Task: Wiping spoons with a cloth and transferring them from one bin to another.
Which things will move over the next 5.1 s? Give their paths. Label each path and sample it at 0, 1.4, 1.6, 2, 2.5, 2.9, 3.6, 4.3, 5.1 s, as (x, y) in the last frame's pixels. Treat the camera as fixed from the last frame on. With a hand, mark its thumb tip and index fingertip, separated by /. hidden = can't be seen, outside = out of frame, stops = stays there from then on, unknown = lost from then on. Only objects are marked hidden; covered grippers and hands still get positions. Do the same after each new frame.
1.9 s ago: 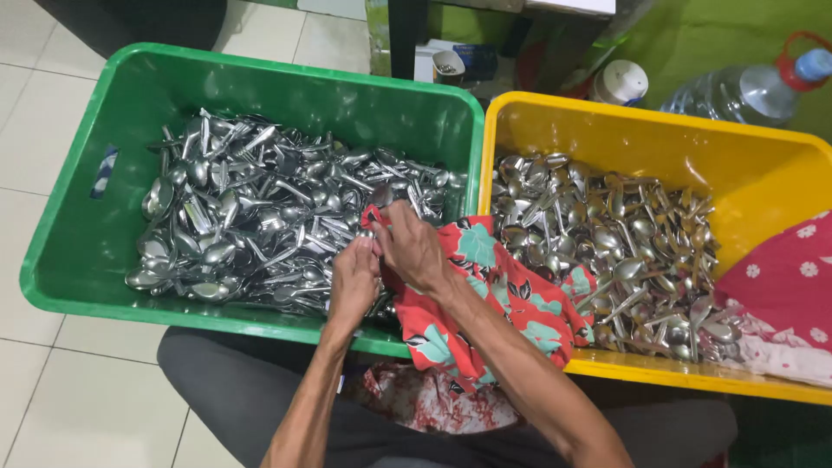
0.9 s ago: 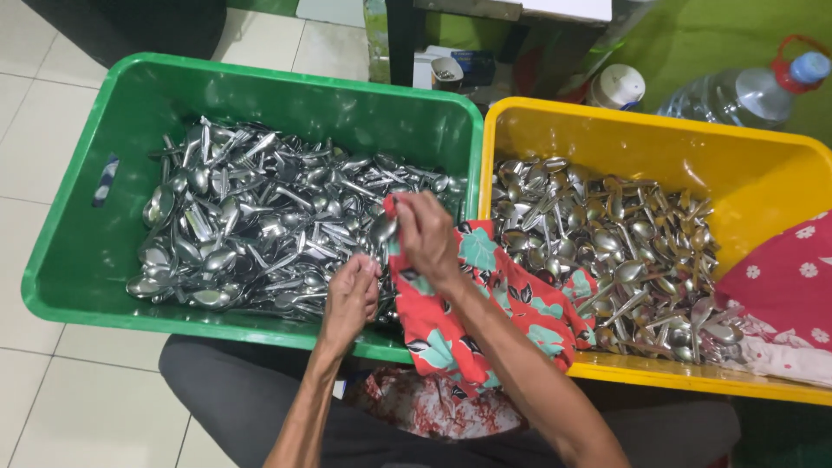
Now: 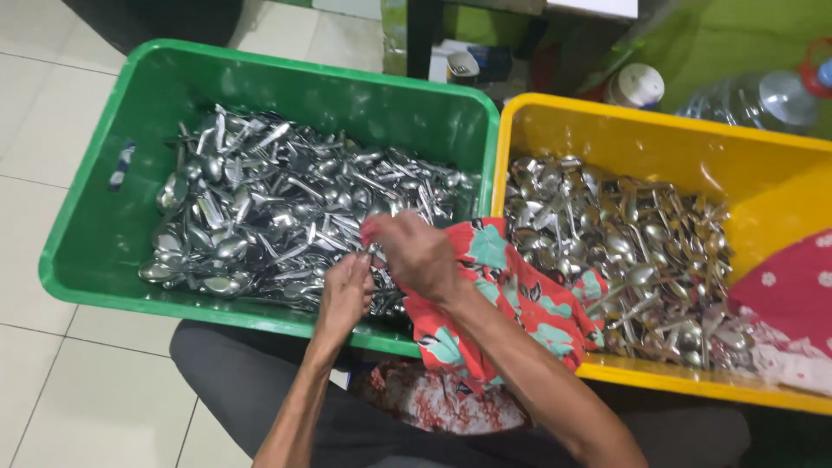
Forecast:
red floral cloth: (494, 302) (493, 300) (497, 302) (494, 303) (494, 301) (492, 296) (472, 304) (471, 287) (494, 305)
steel spoon: (373, 247) (384, 246) (369, 255) (382, 240) (375, 252) (368, 231) (361, 241) (397, 210) (400, 219)
left hand: (363, 259)/(383, 268) (372, 268)/(389, 278) (363, 268)/(376, 278) (372, 265)/(391, 278) (368, 264)/(383, 270) (363, 265)/(381, 272) (393, 244)/(370, 250) (395, 232)/(400, 256) (401, 214)/(405, 203)
right hand: (375, 234)/(368, 226) (402, 204)/(398, 205) (377, 233)/(377, 233) (401, 209)/(398, 203) (380, 232)/(382, 224) (429, 185)/(430, 187) (428, 253)/(436, 257) (452, 205)/(436, 191) (405, 219)/(404, 240)

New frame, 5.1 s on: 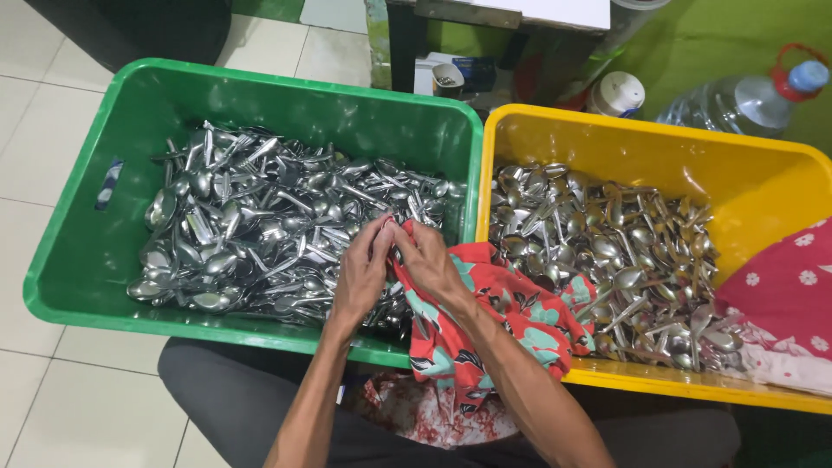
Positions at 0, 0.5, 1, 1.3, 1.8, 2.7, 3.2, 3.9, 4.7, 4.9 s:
red floral cloth: (484, 315) (477, 320) (477, 320) (476, 321) (487, 319) (481, 307) (475, 315) (463, 303) stops
steel spoon: (389, 231) (367, 225) (354, 229) (343, 225) (338, 212) (351, 247) (553, 290) hidden hidden hidden
left hand: (388, 227)/(393, 216) (351, 221)/(370, 230) (339, 210)/(355, 226) (327, 207)/(352, 211) (333, 237)/(356, 243) (348, 274)/(359, 272) (422, 265)/(420, 240) (389, 245)/(395, 239) (388, 250)/(394, 260) (385, 237)/(397, 244)
right hand: (394, 231)/(393, 252) (380, 246)/(395, 261) (376, 261)/(389, 272) (370, 270)/(378, 282) (406, 226)/(398, 219) (390, 228)/(397, 232) (392, 231)/(396, 217) (427, 200)/(411, 198) (463, 212)/(455, 219) (453, 241)/(421, 230)

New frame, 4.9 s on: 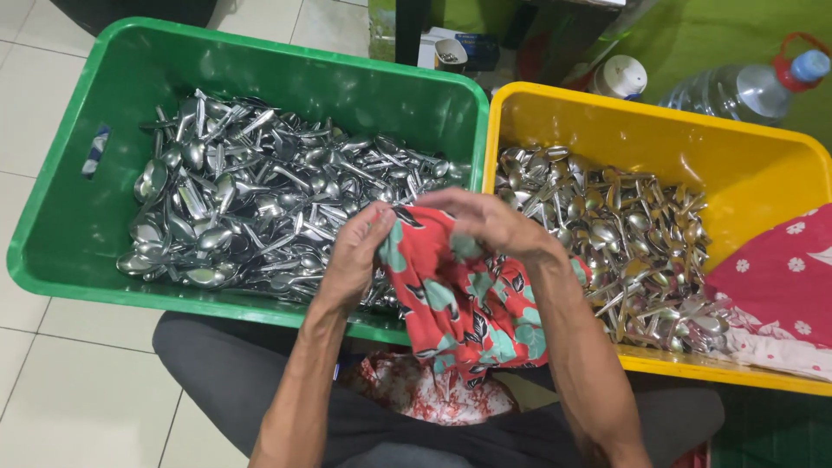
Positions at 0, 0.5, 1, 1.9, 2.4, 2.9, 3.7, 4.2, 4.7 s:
red floral cloth: (465, 289) (474, 289) (484, 247) (488, 268) (489, 274) (488, 284) (489, 285) (468, 283) (473, 285)
steel spoon: hidden hidden hidden hidden hidden hidden (342, 218) (372, 240) (332, 230)
left hand: (388, 218)/(400, 225) (439, 237)/(433, 216) (501, 323)/(471, 328) (344, 190)/(336, 191) (329, 177)/(328, 187) (283, 204)/(275, 219) (300, 228)/(310, 250) (327, 224)/(318, 249) (309, 216)/(302, 240)
right hand: (460, 224)/(426, 212) (446, 226)/(443, 205) (478, 194)/(458, 187) (428, 154)/(420, 148) (411, 165)/(408, 167) (400, 178)/(406, 172) (391, 184)/(394, 179) (377, 211)/(368, 208) (367, 248)/(364, 235)

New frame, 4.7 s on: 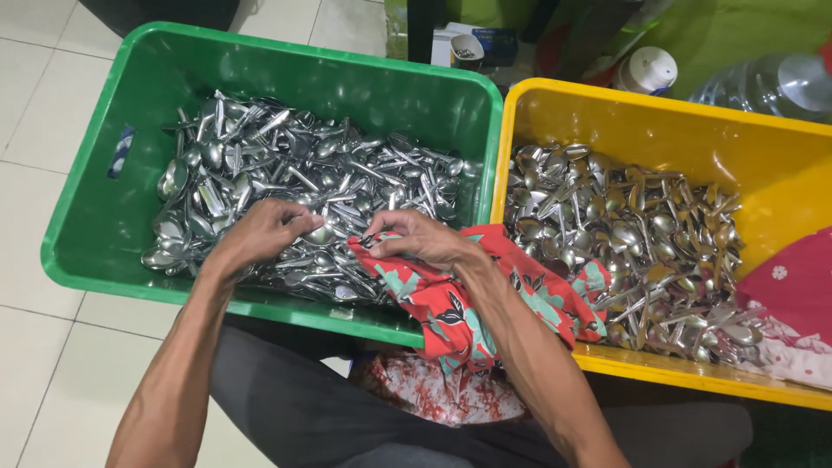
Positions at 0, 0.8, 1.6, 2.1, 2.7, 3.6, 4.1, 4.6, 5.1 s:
red floral cloth: (484, 291) (486, 290) (494, 293) (495, 293) (504, 296) (494, 291) (500, 293) (499, 292) (506, 294)
steel spoon: (341, 235) (367, 179) (358, 205) (321, 183) (383, 233) (378, 230) (386, 237) (387, 228) (377, 240)
left hand: (316, 223)/(310, 247) (421, 261)/(415, 261) (363, 200)/(383, 200) (318, 198)/(344, 202) (379, 247)/(395, 260) (370, 251)/(389, 267) (378, 259)/(391, 272) (371, 255)/(389, 266) (376, 256)/(386, 263)
right hand: (376, 252)/(373, 240) (384, 219)/(387, 202) (376, 232)/(375, 215) (403, 208)/(402, 198) (385, 215)/(390, 211) (397, 203)/(393, 197) (392, 204)/(393, 199) (401, 199)/(401, 191) (386, 217)/(388, 215)

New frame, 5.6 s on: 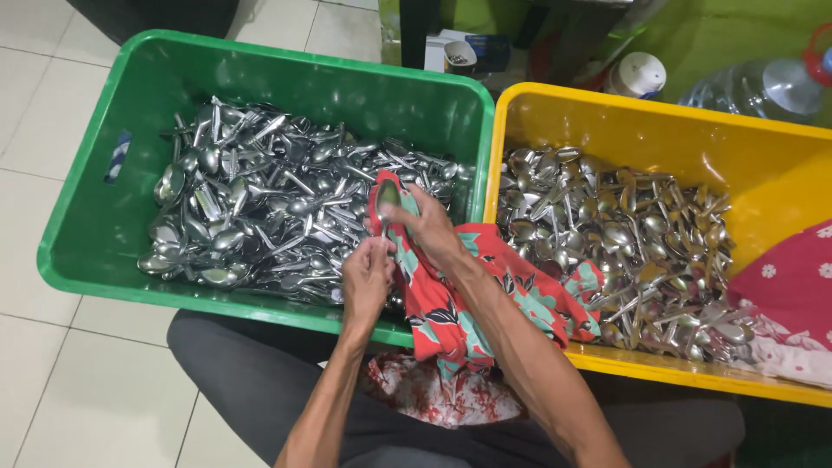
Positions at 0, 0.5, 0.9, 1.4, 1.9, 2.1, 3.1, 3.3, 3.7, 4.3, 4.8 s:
red floral cloth: (484, 286) (484, 292) (479, 291) (476, 295) (490, 298) (494, 297) (498, 293) stops
steel spoon: (387, 213) (351, 213) (343, 212) (331, 196) (357, 219) (371, 228) (429, 180) hidden hidden hidden hidden
left hand: (382, 244)/(397, 252) (362, 190)/(387, 190) (328, 181)/(358, 192) (338, 200)/(355, 199) (349, 238)/(365, 232) (363, 249)/(384, 255) (438, 234)/(435, 201) (509, 265)/(514, 229) (346, 197)/(353, 190) (312, 195)/(308, 198) (337, 190)/(334, 199)
right hand: (386, 205)/(390, 192) (367, 223)/(374, 234) (366, 230)/(357, 228) (363, 239)/(357, 233) (391, 215)/(389, 203) (377, 225)/(377, 222) (396, 240)/(396, 211) (387, 264)/(391, 249) (392, 272)/(395, 264) stops

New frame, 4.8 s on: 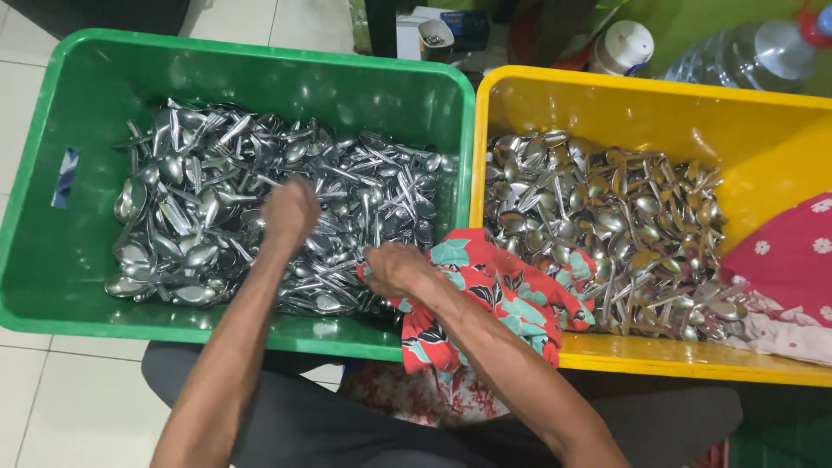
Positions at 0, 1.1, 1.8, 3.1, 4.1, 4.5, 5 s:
red floral cloth: (484, 296) (487, 302) (479, 296) (475, 292) (475, 297) (474, 296) (467, 301)
steel spoon: hidden (346, 254) (363, 247) (344, 250) (361, 198) (338, 190) (292, 223)
left hand: (311, 199)/(309, 208) (340, 277)/(354, 283) (354, 289)/(357, 285) (317, 282)/(332, 295) (404, 283)/(394, 292) (373, 244)/(372, 246) (294, 234)/(309, 231)
right hand: (373, 288)/(375, 270) (370, 220)/(359, 210) (383, 221)/(390, 205) (390, 204)/(392, 199) (377, 215)/(382, 196) (376, 213)/(382, 201) (368, 245)/(367, 227)

